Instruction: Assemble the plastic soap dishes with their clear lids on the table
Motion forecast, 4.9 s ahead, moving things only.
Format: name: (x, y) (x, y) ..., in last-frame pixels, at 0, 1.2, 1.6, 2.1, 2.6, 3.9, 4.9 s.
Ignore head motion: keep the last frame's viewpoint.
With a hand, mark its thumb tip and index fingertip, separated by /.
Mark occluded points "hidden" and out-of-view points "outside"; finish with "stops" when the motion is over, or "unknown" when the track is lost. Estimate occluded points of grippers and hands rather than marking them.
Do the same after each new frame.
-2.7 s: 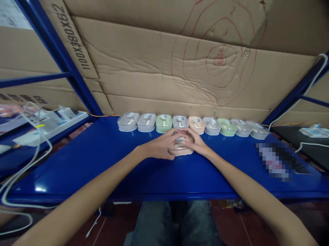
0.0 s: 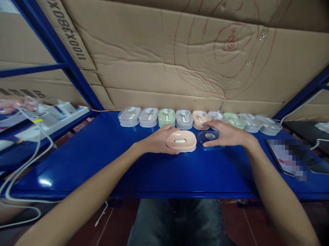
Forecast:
peach slotted soap dish shell: (181, 141) (183, 140) (183, 139) (199, 118) (201, 117) (183, 139) (182, 140)
left hand: (180, 154)/(184, 134) (181, 154)/(184, 129) (181, 154)/(182, 124) (181, 155)/(180, 121) (178, 154)/(182, 124) (178, 155)/(179, 121) (180, 155)/(181, 125)

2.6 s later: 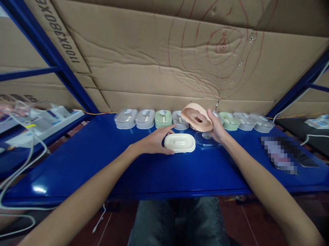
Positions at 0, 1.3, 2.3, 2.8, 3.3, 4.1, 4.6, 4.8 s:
peach slotted soap dish shell: (197, 117) (180, 139) (179, 141) stops
left hand: (175, 154)/(178, 125) (175, 155)/(176, 122) (177, 155)/(178, 126) (178, 155)/(181, 132) stops
right hand: (208, 108)/(190, 115) (180, 151)/(178, 136) (179, 154)/(176, 136) (179, 153)/(176, 137) (178, 154)/(176, 139) (189, 139)/(193, 135) (187, 134)/(191, 136) (187, 133)/(191, 136)

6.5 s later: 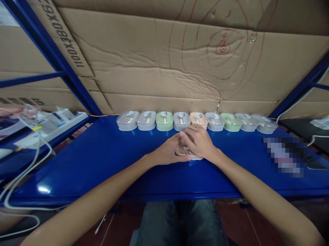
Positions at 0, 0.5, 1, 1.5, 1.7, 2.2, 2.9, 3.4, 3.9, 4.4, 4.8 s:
peach slotted soap dish shell: (187, 149) (186, 145) (185, 143) (184, 144) (184, 143) (184, 144) (184, 144) (187, 145) (185, 145) (185, 145) (183, 140)
clear lid with round sticker: (189, 145) (187, 142) (185, 141) (184, 141) (184, 141) (184, 141) (184, 141) (187, 141) (184, 141) (184, 141) (182, 137)
cream soap dish base: (189, 152) (186, 147) (186, 145) (185, 146) (185, 145) (185, 145) (186, 146) (187, 146) (184, 145) (184, 145) (182, 141)
left hand: (192, 159)/(192, 143) (187, 159)/(187, 133) (186, 158)/(183, 129) (187, 158)/(181, 126) (187, 159)/(181, 126) (186, 159)/(181, 126) (187, 159)/(182, 127) (186, 159)/(184, 129) (185, 158)/(186, 130) (185, 158)/(186, 132) (184, 153)/(183, 127)
right hand: (180, 133)/(184, 141) (183, 152)/(177, 135) (178, 150)/(175, 133) (177, 151)/(174, 135) (177, 152)/(173, 136) (177, 152)/(175, 138) (178, 150)/(174, 138) (187, 129)/(184, 133) (190, 125)/(186, 132) (187, 129)/(185, 132) (187, 126)/(186, 127)

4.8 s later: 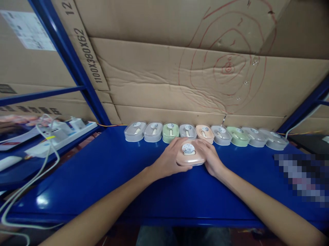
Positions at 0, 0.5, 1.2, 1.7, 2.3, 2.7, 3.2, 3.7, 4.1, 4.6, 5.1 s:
left hand: (192, 169)/(190, 140) (190, 147)/(187, 143) (186, 146)/(186, 142) (185, 146)/(187, 143) (186, 145)/(188, 142) (179, 136)/(188, 141) (183, 141)/(187, 142) (186, 147)/(187, 144) (186, 147)/(189, 143) (186, 146)/(188, 145) (185, 144)/(189, 144)
right hand: (195, 140)/(193, 141) (194, 139)/(193, 140) (192, 143)/(189, 142) stops

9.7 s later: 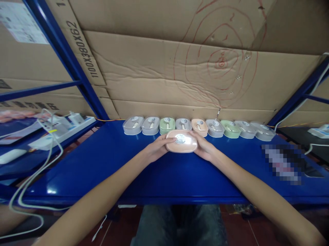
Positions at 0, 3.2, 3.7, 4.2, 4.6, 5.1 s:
peach slotted soap dish shell: (181, 141) (119, 124) stops
clear lid with round sticker: (181, 139) (119, 121) (118, 121) stops
grey soap dish with clear lid: (264, 133) hidden (263, 128) (213, 129) (181, 148) (182, 148)
left hand: (178, 139)/(180, 135) (113, 120)/(111, 120) (112, 119)/(110, 119) (172, 127)/(171, 114) (184, 163)/(189, 137) (183, 167)/(190, 139)

